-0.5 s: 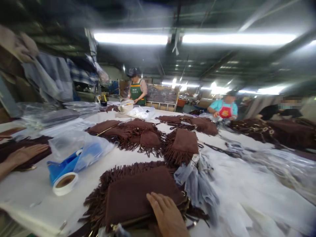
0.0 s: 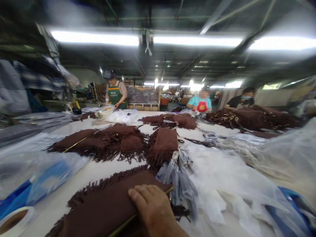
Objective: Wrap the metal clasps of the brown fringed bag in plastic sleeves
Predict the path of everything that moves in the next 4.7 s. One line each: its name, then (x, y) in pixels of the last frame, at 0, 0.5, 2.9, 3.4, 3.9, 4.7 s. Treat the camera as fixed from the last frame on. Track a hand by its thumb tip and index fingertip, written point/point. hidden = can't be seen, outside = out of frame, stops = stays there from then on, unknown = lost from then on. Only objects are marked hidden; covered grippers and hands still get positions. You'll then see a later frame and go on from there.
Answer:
brown fringed bag: (113, 204) (147, 137) (163, 137) stops
right hand: (134, 205)/(129, 190) (163, 124)/(155, 120) outside/(123, 231) outside/(124, 234) (129, 235)/(121, 230) (130, 235)/(122, 230)

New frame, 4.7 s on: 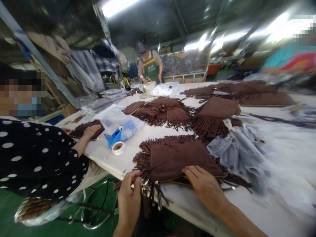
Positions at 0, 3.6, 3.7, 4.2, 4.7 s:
left hand: (142, 178)/(145, 176) outside outside outside outside
right hand: (188, 176)/(182, 171) outside outside outside outside

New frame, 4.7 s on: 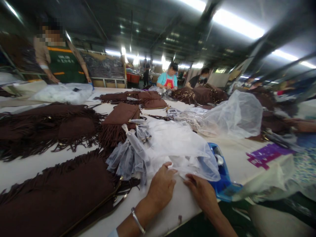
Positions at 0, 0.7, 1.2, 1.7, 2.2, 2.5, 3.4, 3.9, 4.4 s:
clear plastic sleeve: (181, 176) (154, 202) outside outside hidden hidden hidden hidden outside
left hand: (173, 182)/(178, 172) (158, 190)/(165, 189) outside unknown
right hand: (187, 179)/(186, 178) (162, 195)/(165, 202) unknown

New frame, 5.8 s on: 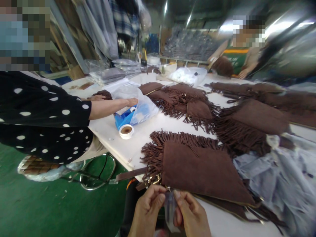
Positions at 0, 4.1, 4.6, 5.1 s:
clear plastic sleeve: (170, 209) hidden hidden (168, 220)

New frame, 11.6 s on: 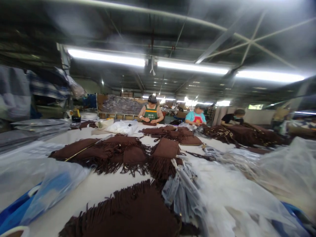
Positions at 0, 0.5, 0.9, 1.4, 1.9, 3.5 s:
brown fringed bag: hidden hidden (152, 165) (168, 148) stops

